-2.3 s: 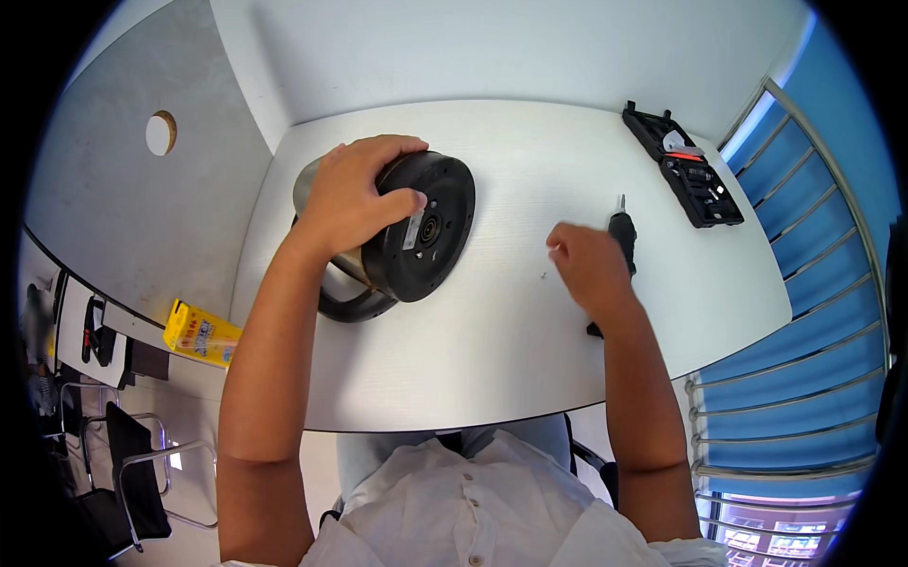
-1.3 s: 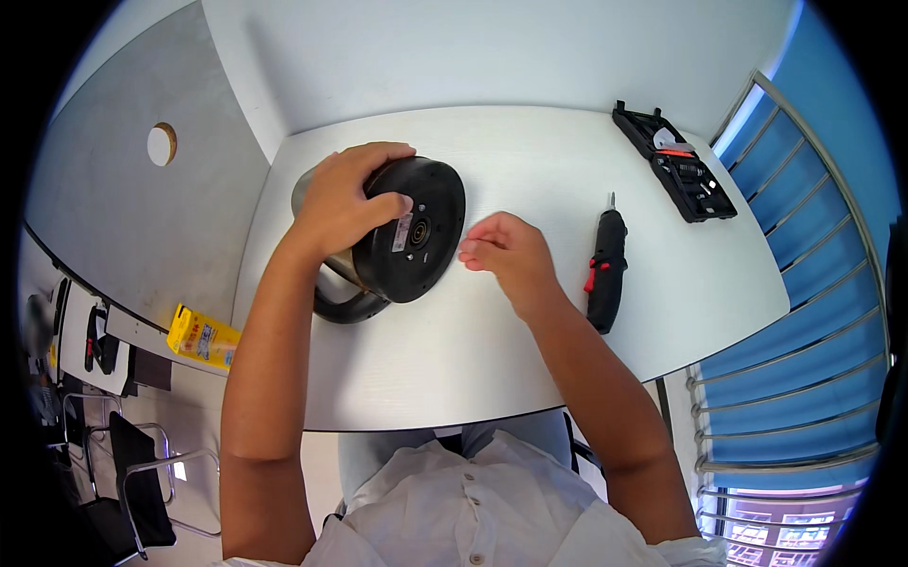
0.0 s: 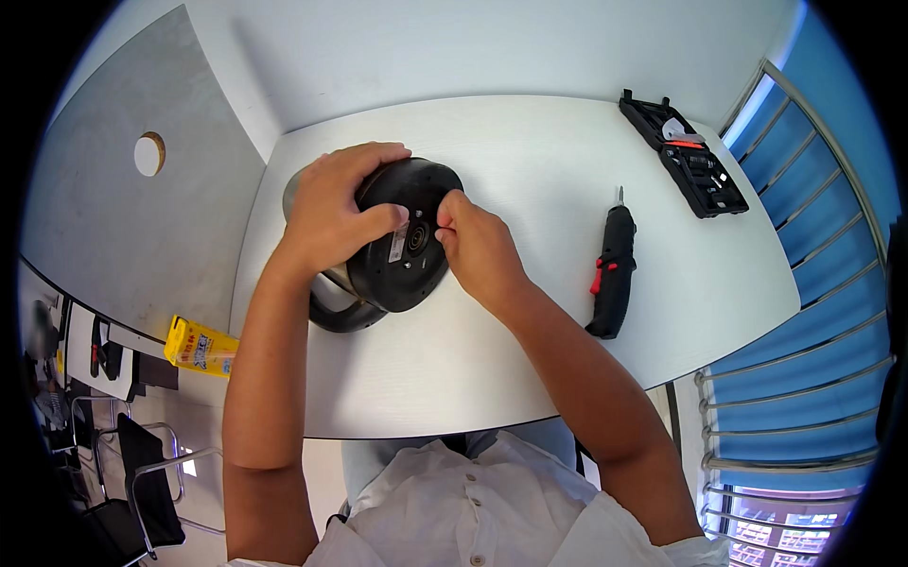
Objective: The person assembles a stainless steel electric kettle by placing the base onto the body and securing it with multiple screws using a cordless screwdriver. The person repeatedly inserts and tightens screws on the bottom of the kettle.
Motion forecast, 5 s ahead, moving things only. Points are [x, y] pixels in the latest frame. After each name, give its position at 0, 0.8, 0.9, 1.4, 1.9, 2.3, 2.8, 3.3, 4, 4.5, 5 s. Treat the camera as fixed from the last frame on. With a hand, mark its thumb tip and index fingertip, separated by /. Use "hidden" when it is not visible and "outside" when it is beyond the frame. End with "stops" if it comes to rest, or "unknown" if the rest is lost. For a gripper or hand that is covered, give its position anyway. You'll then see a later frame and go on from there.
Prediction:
black and red cordless screwdriver: [614, 266] [614, 266] [614, 266] [647, 265] [603, 258] [594, 239] [591, 237] [577, 241] [602, 264] [601, 259] [608, 253]
right hand: [442, 229]/[449, 223] [548, 234]/[533, 216] [633, 249]/[606, 222] [626, 275]/[617, 242] [652, 244]/[639, 225] [648, 231]/[640, 212] [656, 234]/[643, 198] [644, 244]/[641, 211] [677, 247]/[643, 205] [674, 244]/[638, 228] [682, 245]/[657, 222]

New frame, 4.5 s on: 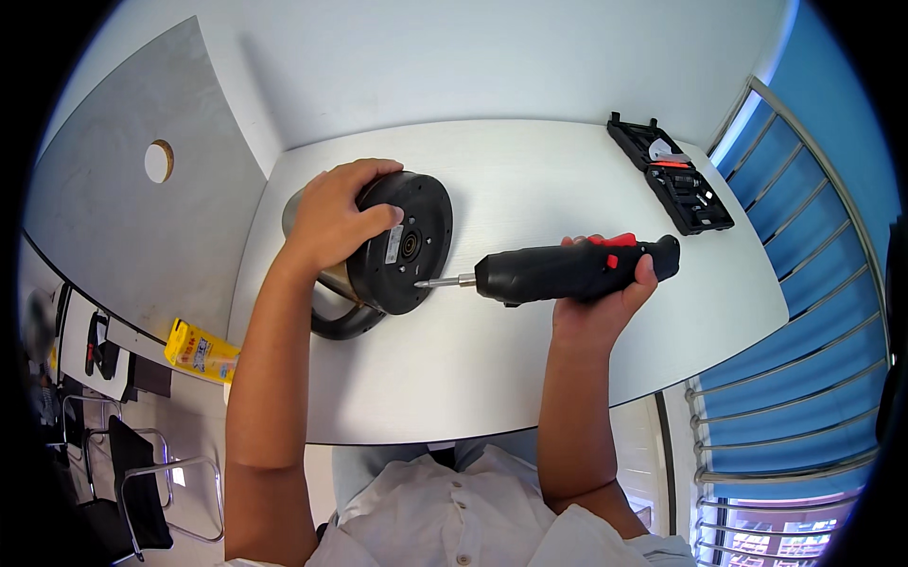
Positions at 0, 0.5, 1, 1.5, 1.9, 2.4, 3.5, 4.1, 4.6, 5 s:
black and red cordless screwdriver: [570, 271] [580, 266] [582, 268] [589, 279] [586, 279] [533, 295] [535, 287] [544, 266] stops
right hand: [650, 259]/[616, 245] [659, 260]/[635, 239] [661, 268]/[637, 246] [671, 276]/[639, 246] [633, 311]/[649, 259] [558, 328]/[582, 271] [561, 315]/[580, 257] [581, 278]/[586, 237] stops

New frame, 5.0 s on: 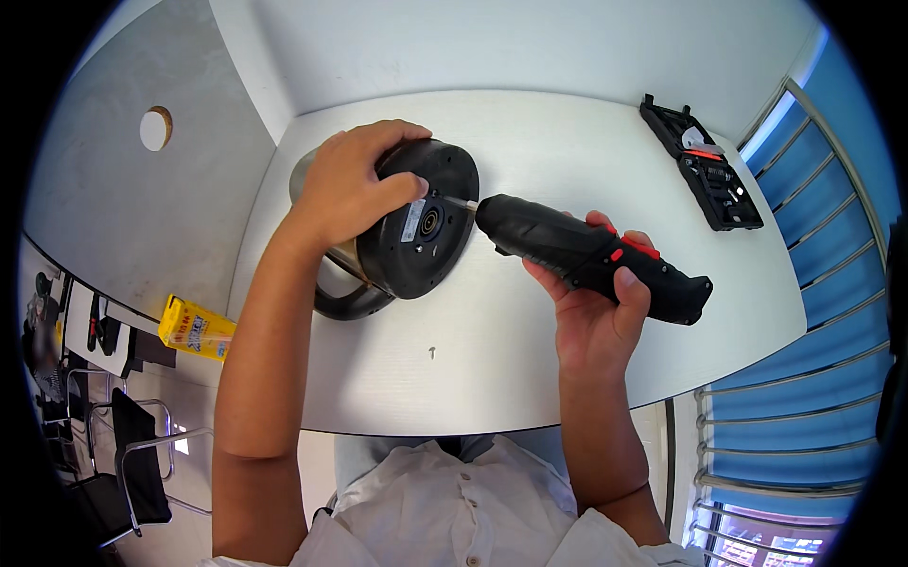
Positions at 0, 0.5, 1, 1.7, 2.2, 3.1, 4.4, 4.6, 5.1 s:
right hand: [619, 270]/[630, 230] [611, 278]/[629, 229] [610, 285]/[635, 228] [619, 276]/[649, 238] [621, 281]/[651, 228] [643, 274]/[643, 222] [596, 276]/[640, 242] [597, 271]/[641, 242] [624, 262]/[642, 221]

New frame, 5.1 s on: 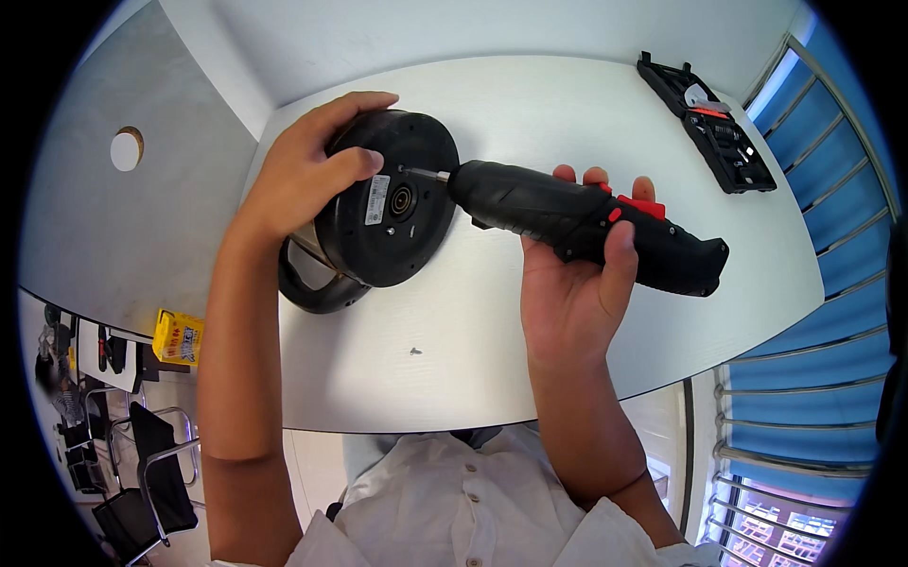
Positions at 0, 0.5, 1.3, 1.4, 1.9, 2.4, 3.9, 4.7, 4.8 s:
left hand: [368, 159]/[389, 112] [371, 149]/[403, 109] [372, 155]/[403, 112] [373, 154]/[402, 112] [362, 163]/[387, 115] [366, 175]/[388, 120] stops
right hand: [625, 234]/[644, 183] [614, 214]/[638, 156] [678, 239]/[660, 167] [677, 243]/[661, 167] [634, 217]/[656, 161] [629, 244]/[653, 190] [614, 252]/[654, 200] [611, 252]/[652, 200] [620, 248]/[653, 195]

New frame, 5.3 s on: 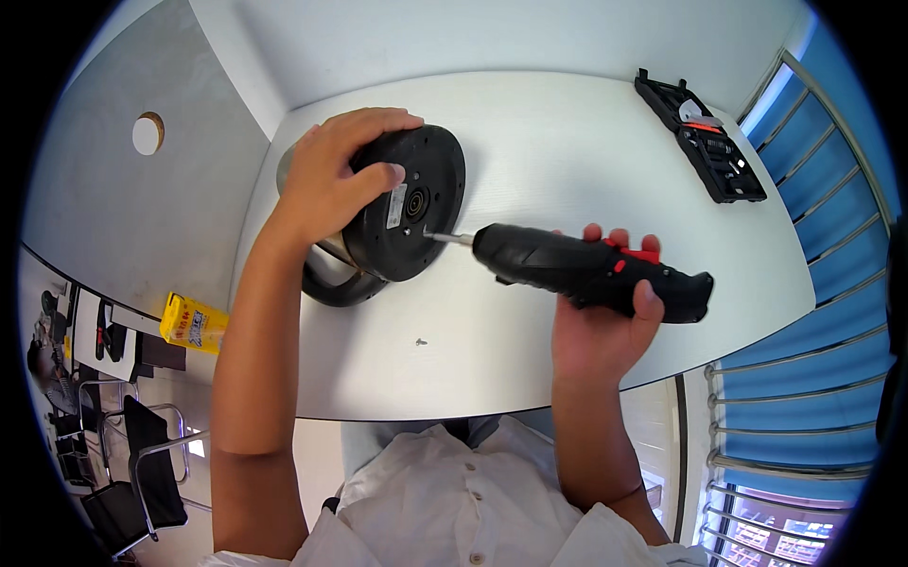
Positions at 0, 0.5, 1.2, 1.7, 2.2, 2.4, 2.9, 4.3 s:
black and red cordless screwdriver: [587, 271] [563, 266] [561, 266] [558, 273] [553, 277] [552, 277] [551, 275] [579, 301]
right hand: [646, 285]/[649, 234] [614, 276]/[625, 235] [615, 278]/[625, 238] [606, 287]/[623, 246] [589, 292]/[615, 252] [592, 294]/[617, 248] [582, 294]/[614, 253] [615, 319]/[635, 262]

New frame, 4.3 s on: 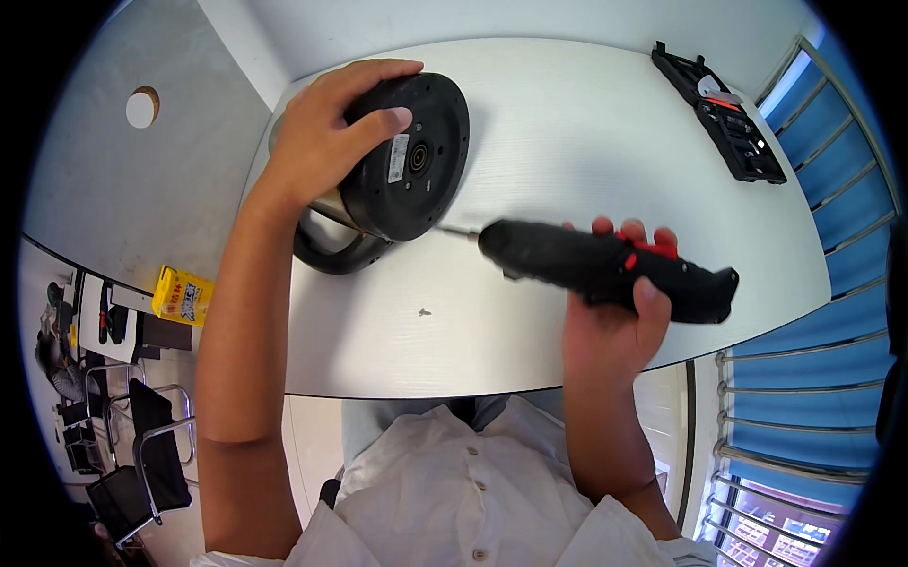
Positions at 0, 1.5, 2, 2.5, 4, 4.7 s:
black and red cordless screwdriver: [602, 268] [679, 341] [597, 275] [600, 250] stops
small silver screw: [424, 312] [473, 317] hidden hidden [437, 144] [431, 142]
left hand: [397, 118]/[411, 73] [459, 316]/[464, 313] [486, 277]/[492, 282] [493, 299]/[496, 239] [395, 97]/[411, 69] [401, 90]/[420, 70]
right hand: [642, 290]/[662, 229] [663, 377]/[716, 324] [589, 303]/[560, 292] [549, 317]/[534, 290] [442, 149]/[448, 148] [478, 178]/[476, 133]

